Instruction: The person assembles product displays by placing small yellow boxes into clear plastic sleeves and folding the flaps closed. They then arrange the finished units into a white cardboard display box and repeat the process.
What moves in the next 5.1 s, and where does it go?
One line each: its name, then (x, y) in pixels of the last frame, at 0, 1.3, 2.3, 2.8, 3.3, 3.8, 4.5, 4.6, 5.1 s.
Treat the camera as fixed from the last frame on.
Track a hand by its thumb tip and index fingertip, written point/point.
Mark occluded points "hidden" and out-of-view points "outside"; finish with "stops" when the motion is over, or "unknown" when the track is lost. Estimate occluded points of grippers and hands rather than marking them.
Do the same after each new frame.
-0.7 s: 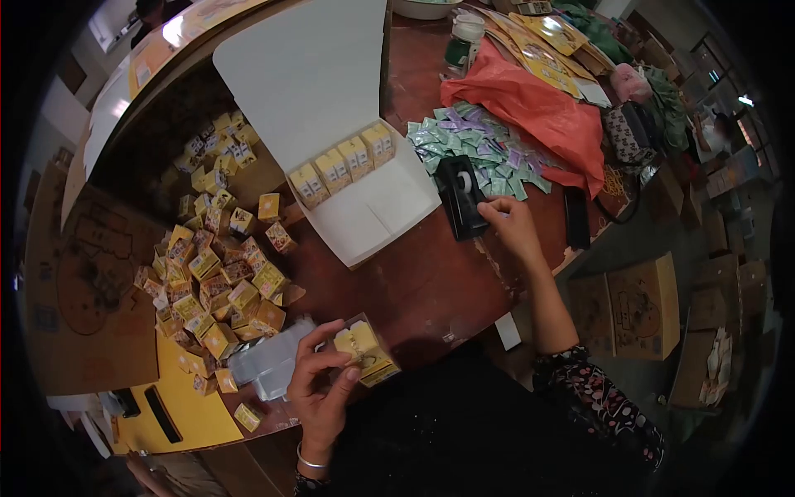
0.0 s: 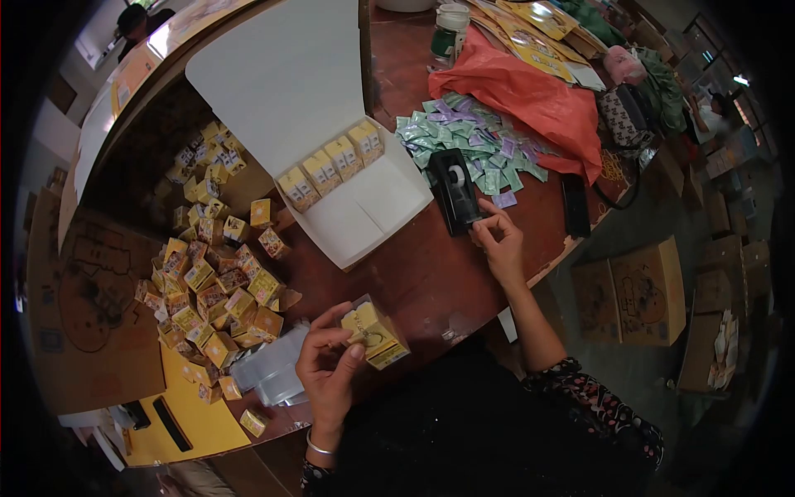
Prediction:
clear sleeve packed with yellow boxes: (374, 333) (350, 304) (317, 208) stops
clear plastic sleeve: hidden hidden hidden (260, 368) (280, 361) (277, 365) (323, 356) (323, 337) (311, 335)
left hand: (362, 347)/(349, 334) (356, 331)/(340, 318) (367, 296)/(357, 266) (290, 348)/(269, 328) (279, 357)/(262, 348) (268, 357)/(258, 355) (344, 370)/(299, 337) (337, 374)/(303, 340) (316, 363)/(286, 321)
right hand: (477, 226)/(477, 229) (364, 319)/(343, 314) (332, 212)/(308, 192) (318, 212)/(299, 189) (311, 336)/(297, 326) (301, 365)/(284, 350) (334, 362)/(303, 310) (345, 308)/(322, 258) (327, 359)/(301, 292)

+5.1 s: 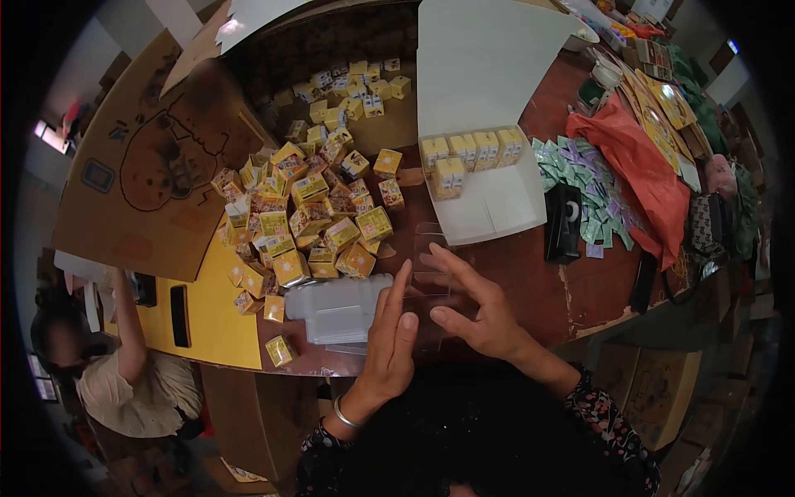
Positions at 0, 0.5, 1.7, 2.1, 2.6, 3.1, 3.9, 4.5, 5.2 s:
clear plastic sleeve: (427, 288) (429, 321) (365, 324) (190, 395) (244, 377) (381, 310) (429, 321) (455, 341) (418, 300)
small yellow box: (281, 350) (281, 350) (281, 350) (277, 352) (328, 310) (459, 277) (473, 282) (470, 307) (472, 261)
left hand: (420, 316)/(403, 266) (424, 332)/(423, 304) (380, 349)/(344, 290) (189, 427)/(160, 396) (227, 406)/(205, 354) (380, 324)/(360, 272) (416, 332)/(428, 281) (439, 347)/(463, 296) (446, 321)/(420, 259)
right hand: (433, 316)/(436, 246) (445, 309)/(423, 288) (373, 313)/(349, 283) (281, 368)/(256, 345) (328, 335)/(302, 293) (465, 297)/(452, 250) (488, 299)/(479, 263) (487, 322)/(474, 291) (489, 288)/(492, 262)

